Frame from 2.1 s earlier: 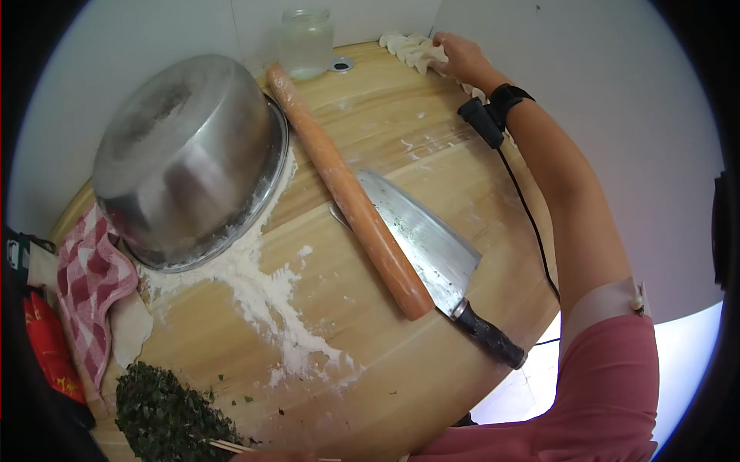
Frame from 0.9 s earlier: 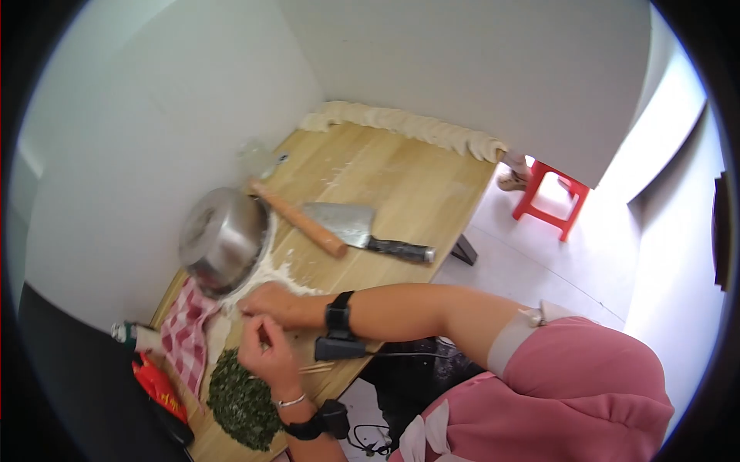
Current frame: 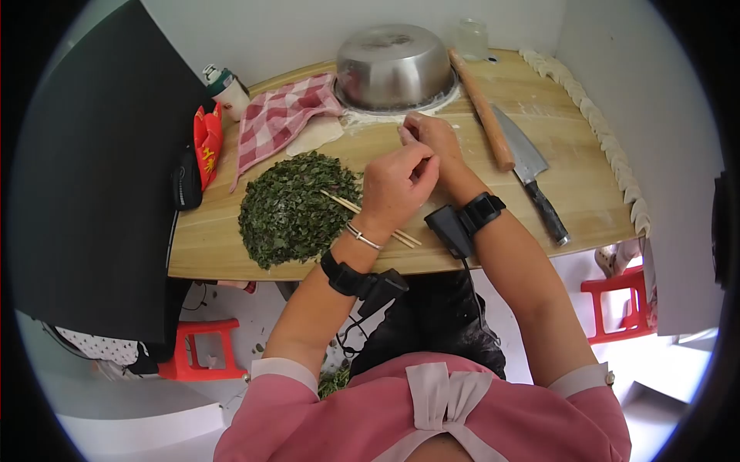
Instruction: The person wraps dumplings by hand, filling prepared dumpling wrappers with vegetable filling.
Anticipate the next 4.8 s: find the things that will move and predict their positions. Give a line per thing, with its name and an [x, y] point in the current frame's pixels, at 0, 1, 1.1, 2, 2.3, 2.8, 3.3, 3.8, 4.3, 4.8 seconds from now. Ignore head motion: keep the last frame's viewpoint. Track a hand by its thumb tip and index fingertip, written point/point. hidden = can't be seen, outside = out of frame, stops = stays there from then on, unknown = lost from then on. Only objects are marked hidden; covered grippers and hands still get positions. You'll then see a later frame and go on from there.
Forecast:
red and white checkered towel: [280, 115] [293, 99] [294, 99] [281, 114] stops
stack of dumpling wrappers: [316, 134] [316, 134] [316, 134] [320, 131] [316, 110] [384, 147] [391, 151] [388, 156] [392, 158] [384, 162]
left hand: [436, 160]/[430, 161] [302, 116]/[311, 114] [300, 118]/[308, 116] [320, 133]/[320, 115] [318, 110]/[314, 91] [382, 136]/[379, 105] [377, 141]/[372, 130] [360, 132]/[356, 123] [370, 160]/[363, 149] [373, 157]/[366, 151]
right hand: [404, 132]/[409, 133] [400, 130]/[406, 134] [399, 130]/[405, 133] [401, 125]/[405, 127] [408, 117]/[415, 120] [402, 129]/[387, 119] [395, 140]/[385, 117] [404, 139]/[404, 118] [415, 127]/[415, 116] [400, 155]/[394, 142]

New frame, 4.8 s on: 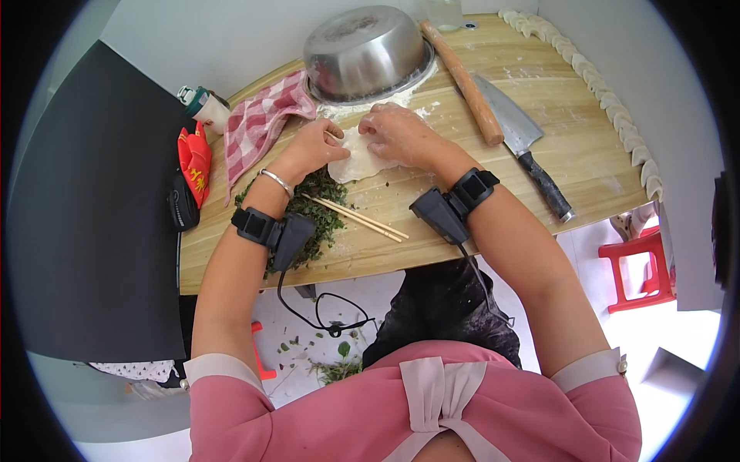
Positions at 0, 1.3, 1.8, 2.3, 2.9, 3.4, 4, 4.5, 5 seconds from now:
stack of dumpling wrappers: [360, 156] [343, 152] stops
round dumpling wrapper: hidden [341, 134] [353, 137] [328, 170] [234, 246] [252, 270] [273, 251] [292, 223] [368, 123]
pinch of chopped green filling: hidden hidden hidden hidden hidden [299, 235] [270, 228] [292, 226] [367, 126]
left hand: [349, 152]/[342, 146] [341, 141]/[352, 116] [338, 145]/[356, 135] [291, 143]/[340, 136] [223, 249]/[228, 231] [232, 276]/[241, 253] [250, 253]/[262, 228] [268, 219]/[284, 191] [345, 112]/[369, 97]
right hand: [375, 145]/[368, 133] [376, 77]/[365, 87] [356, 110]/[356, 113] [348, 120]/[340, 133] [333, 166]/[340, 164] [307, 242]/[303, 228] [278, 229]/[278, 221] [294, 211]/[290, 209] [375, 115]/[378, 106]

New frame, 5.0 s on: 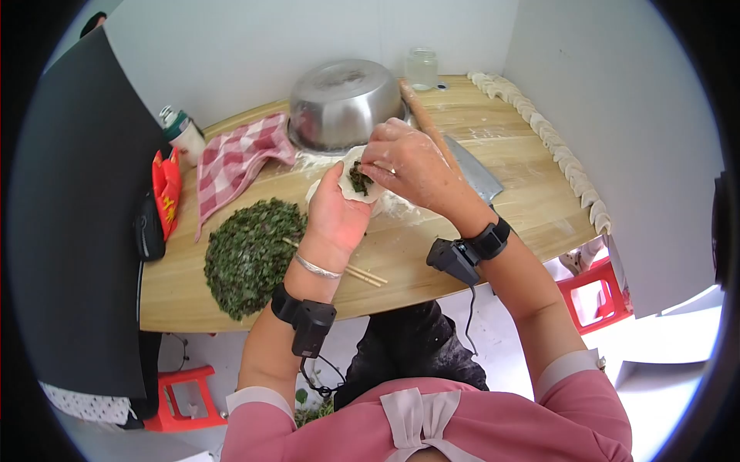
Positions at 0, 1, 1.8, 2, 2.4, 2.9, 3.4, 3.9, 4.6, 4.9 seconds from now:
round dumpling wrapper: [361, 176] [386, 161] [365, 158] [366, 158] [366, 162] [369, 163] [373, 167] [375, 173] [384, 174] [384, 168]
left hand: [338, 163]/[361, 151] [392, 172]/[385, 147] [357, 158]/[359, 146] [358, 159]/[360, 146] [364, 162]/[363, 147] [368, 164]/[365, 148] [366, 162]/[365, 150] [375, 169]/[373, 156] [377, 165]/[380, 155] [367, 160]/[370, 150]
right hand: [371, 169]/[375, 162] [405, 158]/[412, 154] [393, 176]/[404, 175] [394, 173]/[400, 168] [394, 180]/[399, 175] [394, 178]/[406, 173] [393, 174]/[404, 175] [393, 178]/[403, 176] [398, 171]/[405, 166] [401, 168]/[408, 164]

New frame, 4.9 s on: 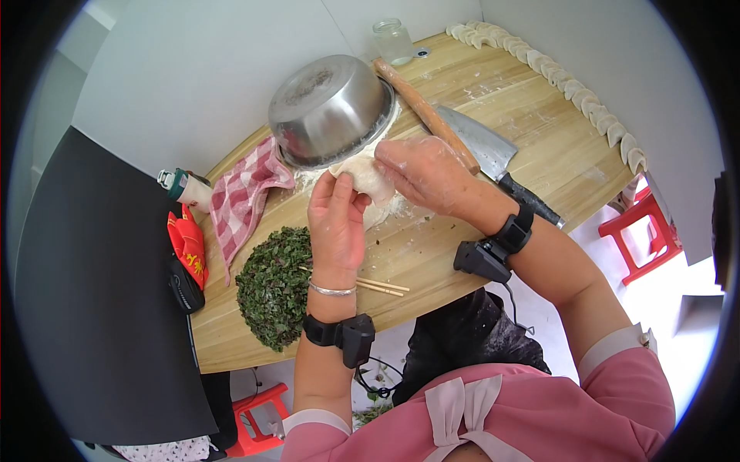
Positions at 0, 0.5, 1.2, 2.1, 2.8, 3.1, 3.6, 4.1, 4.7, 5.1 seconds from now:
round dumpling wrapper: [365, 177] [365, 190] [375, 195] [382, 204] [388, 211] [390, 208] [385, 213] [386, 214] [384, 211] [379, 208]
left hand: [344, 175]/[346, 161] [342, 176]/[349, 162] [360, 178]/[367, 162] [364, 181]/[364, 168] [382, 184]/[385, 177] [381, 189]/[387, 182] [379, 185]/[390, 183] [378, 186]/[391, 184] [375, 183]/[388, 184] [364, 178]/[378, 175]
right hand: [384, 171]/[390, 164] [375, 192]/[389, 182] [380, 176]/[391, 168] [377, 185]/[387, 180] [382, 176]/[398, 172] [381, 164]/[402, 181] [378, 177]/[389, 172] [379, 178]/[386, 174] [375, 176]/[386, 177] [374, 175]/[388, 177]

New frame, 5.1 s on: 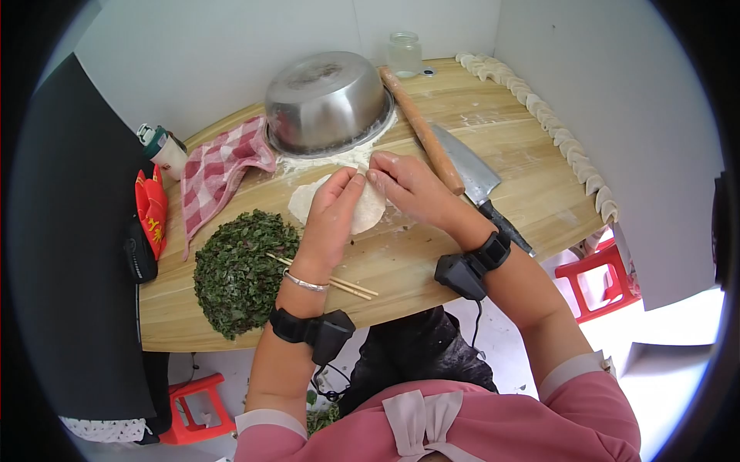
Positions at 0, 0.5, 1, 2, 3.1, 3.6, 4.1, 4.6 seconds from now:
round dumpling wrapper: [368, 207] [367, 200] [370, 188] [359, 184] [352, 168] [351, 165] [350, 163] [357, 172]
left hand: [361, 174]/[374, 175] [354, 168]/[370, 169] [364, 174]/[379, 171] [364, 177]/[368, 177] [345, 169]/[355, 166] [343, 167]/[352, 164] [341, 166]/[346, 158] [330, 161]/[347, 164]
right hand: [371, 173]/[381, 179] [369, 171]/[379, 180] [374, 161]/[383, 178] stops

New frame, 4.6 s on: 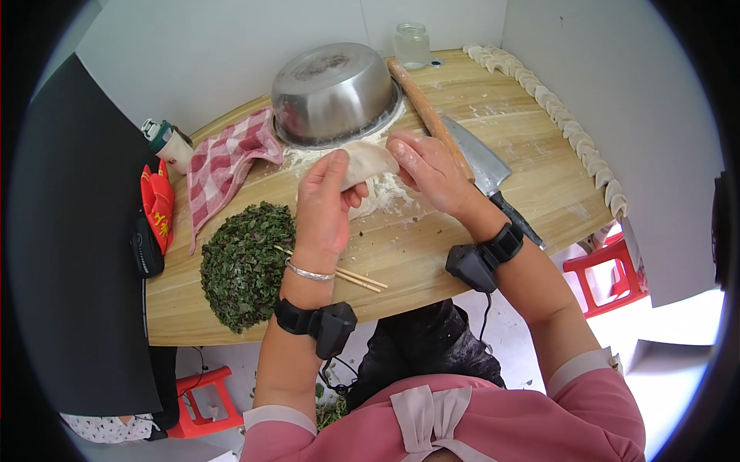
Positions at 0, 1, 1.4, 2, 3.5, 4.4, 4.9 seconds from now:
round dumpling wrapper: [367, 162] [382, 181] [384, 161] [388, 176] [382, 200] [384, 194] [380, 187]
left hand: [338, 152]/[355, 154] [365, 163]/[370, 165] [362, 160]/[366, 183] [369, 163]/[374, 176] [394, 186]/[386, 174] [374, 169]/[386, 172] [369, 164]/[384, 169]
right hand: [387, 153]/[398, 163] [386, 163]/[387, 163] [395, 141]/[396, 148] [382, 162]/[386, 164] [381, 170]/[398, 178] [384, 161]/[391, 164] [382, 160]/[389, 163]

